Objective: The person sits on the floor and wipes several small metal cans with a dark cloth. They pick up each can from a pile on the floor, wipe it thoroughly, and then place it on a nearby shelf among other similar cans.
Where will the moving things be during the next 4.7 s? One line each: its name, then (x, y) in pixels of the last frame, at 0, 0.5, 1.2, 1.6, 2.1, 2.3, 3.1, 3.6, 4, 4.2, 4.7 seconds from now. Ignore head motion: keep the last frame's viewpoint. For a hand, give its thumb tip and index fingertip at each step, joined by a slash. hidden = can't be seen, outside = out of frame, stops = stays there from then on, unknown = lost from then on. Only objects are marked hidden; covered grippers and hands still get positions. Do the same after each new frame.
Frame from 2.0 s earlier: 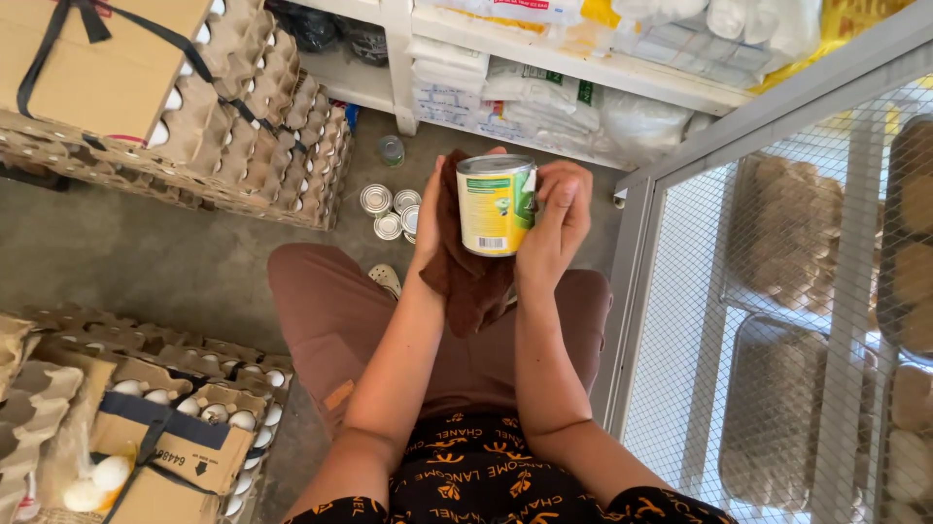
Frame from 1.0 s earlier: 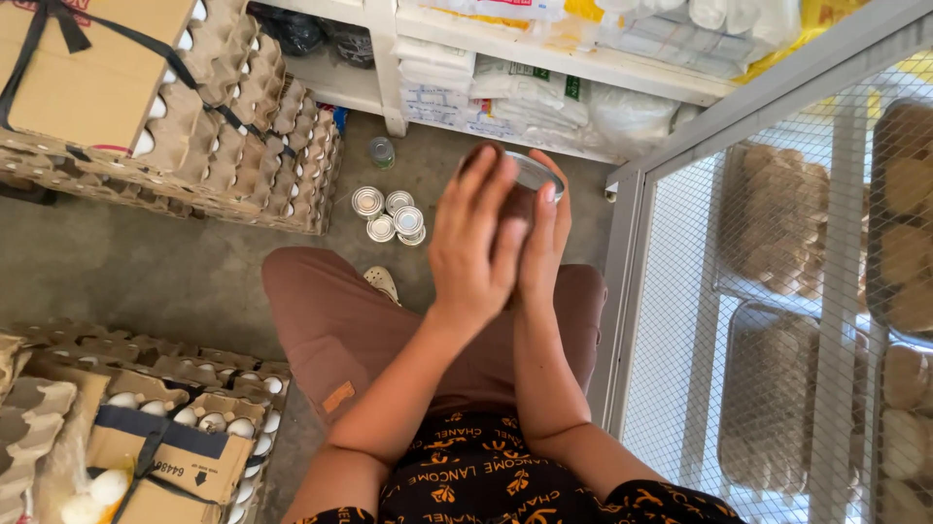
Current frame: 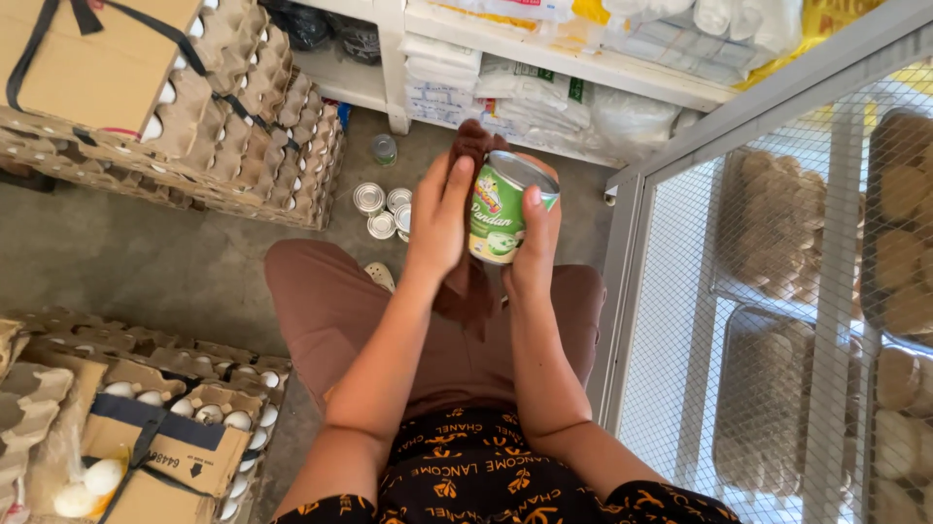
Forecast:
green and yellow Buko Pandan can: (507, 208) (504, 219) (525, 190) (523, 188) (503, 202) (526, 189) (523, 181) (520, 187) (524, 190) (523, 193) (527, 197)
dark brown cloth: (466, 247) (471, 273) (483, 182) (489, 194) (463, 207) (474, 188) (496, 244) (465, 243) (421, 243) (482, 255) (483, 254)
left hand: (472, 168)/(489, 152) (473, 174)/(490, 177) (499, 211)/(495, 162) (515, 225)/(513, 173) (466, 186)/(474, 161) (507, 212)/(499, 158) (526, 235)/(517, 222) (533, 234)/(515, 243) (508, 205)/(493, 218) (503, 238)/(494, 238) (509, 244)/(496, 238)
right hand: (540, 188)/(534, 164) (549, 185)/(529, 174) (526, 175)/(537, 160) (559, 186)/(541, 159) (505, 190)/(537, 157) (535, 181)/(531, 160) (561, 178)/(520, 175) (559, 179)/(519, 176) (560, 178)/(521, 176) (566, 174)/(525, 170) (569, 185)/(525, 174)

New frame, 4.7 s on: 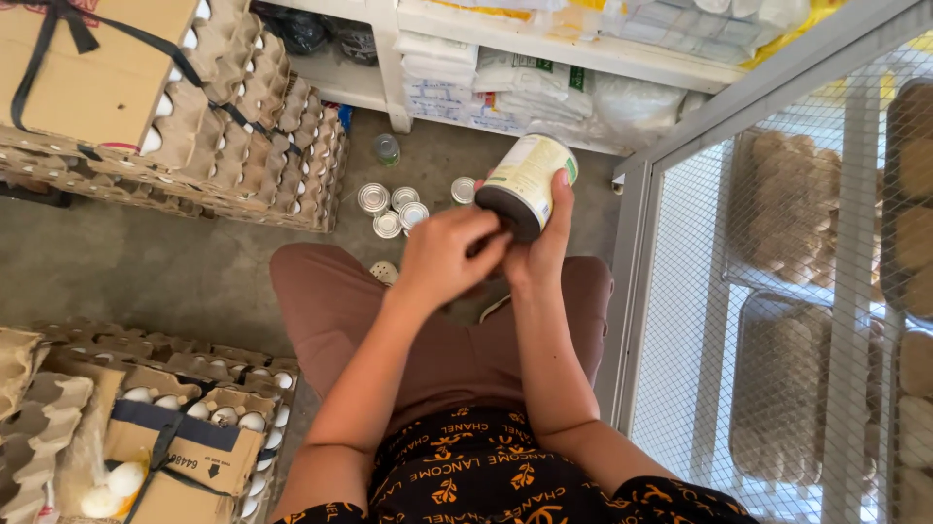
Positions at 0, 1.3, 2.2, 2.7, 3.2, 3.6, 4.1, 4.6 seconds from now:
green and yellow Buko Pandan can: (526, 185) (520, 207) (521, 209) (519, 208) (522, 208) (507, 218) (509, 218) (515, 217)
dark brown cloth: (481, 245) (469, 248) (489, 220) (413, 187) (411, 179) (351, 206) (348, 207) (356, 203)
left hand: (507, 234)/(494, 229) (494, 241)/(495, 228) (515, 229)/(515, 207) (513, 231)/(510, 216) (514, 230)/(516, 213) (497, 210)/(491, 195) (498, 212)/(494, 198) (507, 215)/(506, 203)
right hand: (569, 170)/(525, 161) (489, 212)/(539, 175) (476, 216)/(527, 178) (467, 220)/(538, 184) (474, 218)/(543, 178) (480, 227)/(542, 182) stops

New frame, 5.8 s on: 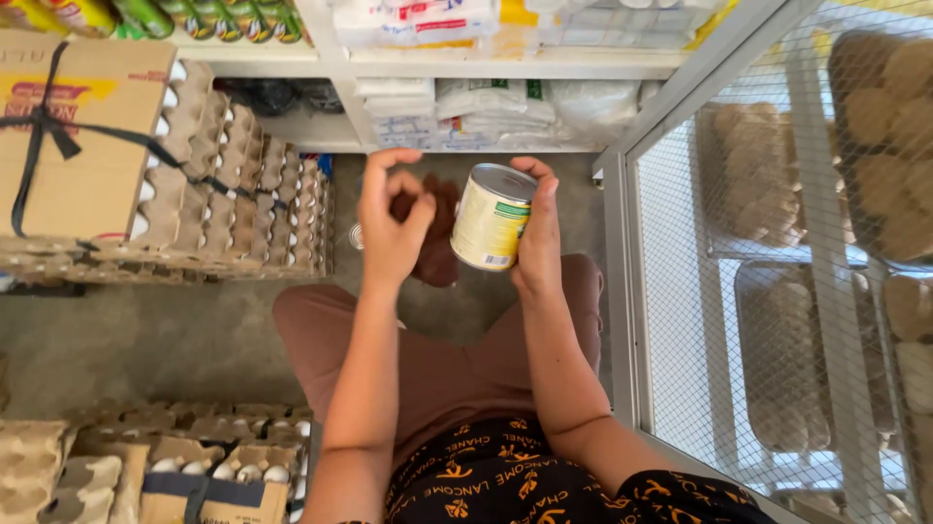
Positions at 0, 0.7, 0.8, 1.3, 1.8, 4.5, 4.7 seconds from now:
green and yellow Buko Pandan can: (493, 217) outside outside outside outside hidden hidden
dark brown cloth: (434, 236) outside outside outside outside (331, 177) (372, 142)
left hand: (441, 200)/(432, 150) outside outside unknown
right hand: (559, 182)/(519, 164) outside outside outside outside (431, 213)/(444, 193) (418, 199)/(446, 158)

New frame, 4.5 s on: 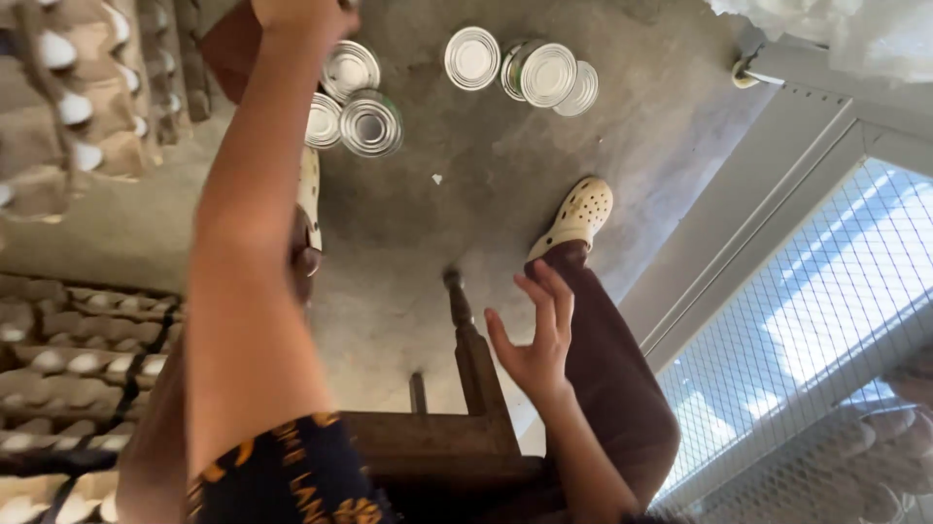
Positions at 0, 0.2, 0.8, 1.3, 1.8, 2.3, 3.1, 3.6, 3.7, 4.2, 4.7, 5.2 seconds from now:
dark brown cloth: (233, 51) (349, 75) outside outside outside outside outside outside outside outside outside outside
green and yellow Buko Pandan can: hidden (436, 167) outside outside outside outside outside outside outside outside outside outside
left hand: (352, 37)/(335, 2) (418, 197)/(439, 133) outside outside outside outside outside outside outside outside outside outside
right hand: (485, 312)/(516, 280) (470, 304)/(546, 250) outside outside outside outside outside outside outside outside outside outside

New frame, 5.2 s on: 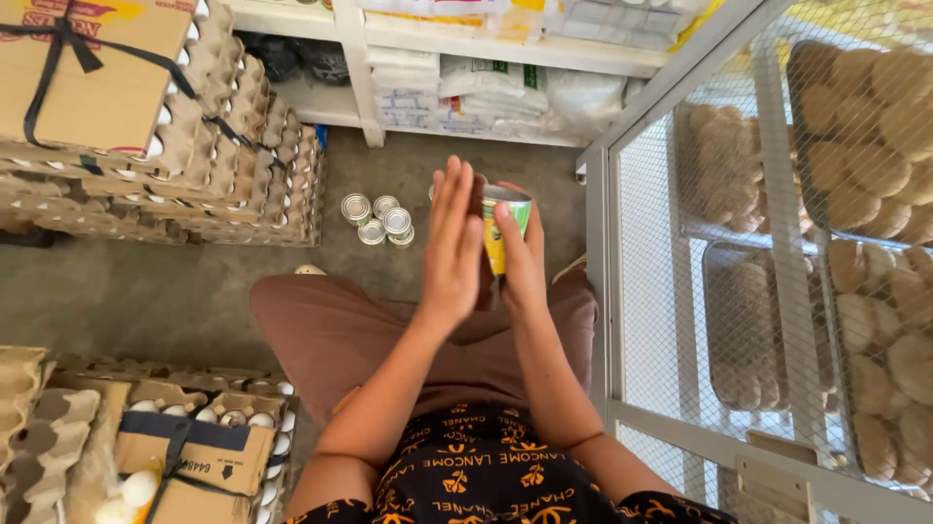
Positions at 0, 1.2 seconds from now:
dark brown cloth: (478, 240) (484, 218)
green and yellow Buko Pandan can: (503, 227) (522, 197)
left hand: (476, 213)/(473, 166) (439, 109)/(433, 80)
right hand: (504, 202)/(507, 181) (572, 179)/(524, 164)

